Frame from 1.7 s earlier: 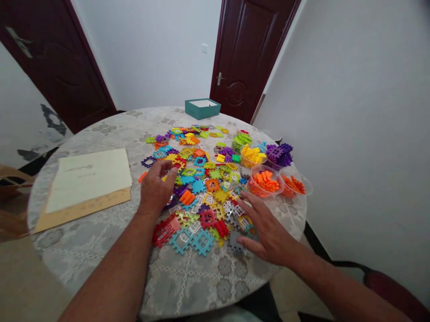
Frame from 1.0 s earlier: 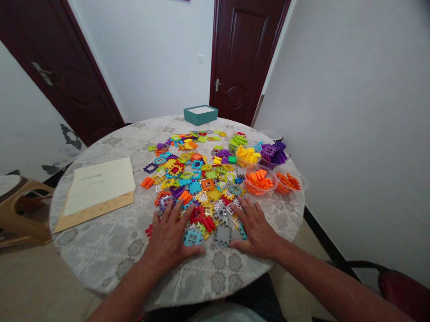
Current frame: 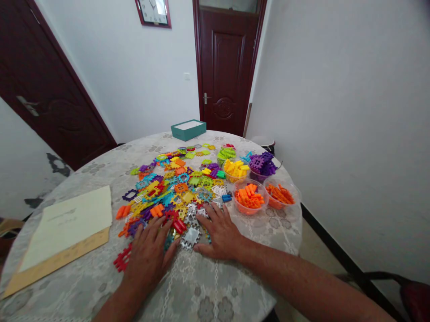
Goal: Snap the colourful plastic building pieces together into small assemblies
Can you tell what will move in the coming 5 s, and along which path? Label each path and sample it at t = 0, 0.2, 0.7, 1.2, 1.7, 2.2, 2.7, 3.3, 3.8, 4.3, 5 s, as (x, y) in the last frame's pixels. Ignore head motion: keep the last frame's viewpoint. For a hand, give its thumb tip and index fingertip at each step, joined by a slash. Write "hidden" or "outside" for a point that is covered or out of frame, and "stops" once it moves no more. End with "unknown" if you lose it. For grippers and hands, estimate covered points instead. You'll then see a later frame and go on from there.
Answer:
red lattice building piece: (172, 217) (172, 217) (172, 217) (172, 217) (172, 217) (172, 217) (172, 217) (173, 217) (106, 205) (116, 211) (142, 214)
red square building piece: (123, 259) (124, 256) (128, 257) (128, 257) (128, 257) (128, 257) (128, 257) (128, 257) (128, 257) (149, 230) (173, 200)
left hand: (175, 239)/(173, 223) (170, 246)/(174, 231) (174, 249)/(177, 231) (179, 242)/(183, 232) (184, 239)/(188, 227) (177, 223)/(183, 218) (146, 207)/(149, 201) (150, 204)/(153, 201) (97, 206)/(94, 208) (110, 207)/(109, 208) (143, 202)/(147, 201)
right hand: (194, 251)/(197, 216) (195, 250)/(197, 217) (195, 251)/(197, 219) (201, 238)/(200, 217) (208, 233)/(201, 221) (211, 223)/(205, 217) (189, 213)/(184, 211) (179, 213)/(178, 211) (166, 231)/(157, 229) (124, 271)/(123, 266) (173, 198)/(170, 195)

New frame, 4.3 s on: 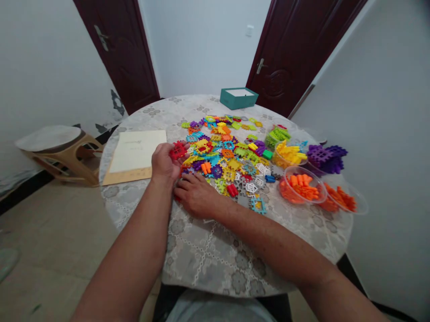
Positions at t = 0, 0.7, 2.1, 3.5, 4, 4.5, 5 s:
red lattice building piece: (179, 150) (198, 161) (197, 159) (200, 164) (210, 171) (185, 155) (193, 160)
red square building piece: (204, 176) (228, 159) hidden hidden hidden hidden hidden
left hand: (176, 144)/(173, 145) (202, 150)/(203, 151) (198, 149)/(204, 148) (204, 152)/(210, 151) (216, 162)/(218, 159) (181, 139)/(189, 144) (185, 143)/(202, 148)
right hand: (179, 199)/(177, 195) (231, 157)/(224, 153) (250, 175)/(249, 175) (256, 159)/(253, 158) (227, 166)/(223, 163) (210, 189)/(205, 183) (230, 163)/(226, 166)

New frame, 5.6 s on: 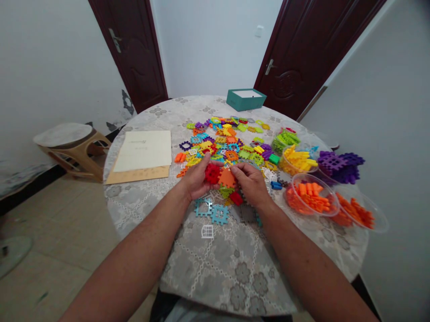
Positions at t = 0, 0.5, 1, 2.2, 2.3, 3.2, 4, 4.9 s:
red lattice building piece: (212, 174) (196, 161) (188, 159) (189, 160) (192, 161) (205, 168) (203, 165) (201, 163)
left hand: (209, 152)/(222, 164) (187, 142)/(203, 150) (181, 142)/(194, 147) (180, 146)/(192, 149) (185, 146)/(195, 151) (205, 148)/(213, 157) (203, 151)/(210, 155) (192, 148)/(207, 153)
right hand: (233, 168)/(231, 172) (227, 180)/(223, 179) (237, 176)/(233, 177) (230, 157)/(231, 157) (233, 157)/(234, 157) (209, 181)/(206, 174) (237, 160)/(243, 158) (245, 155)/(243, 155)

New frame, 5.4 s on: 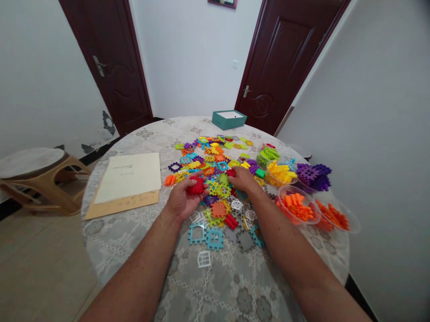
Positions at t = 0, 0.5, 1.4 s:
right hand: (230, 177)/(231, 172) (229, 178)/(231, 174) (234, 166)/(233, 162)

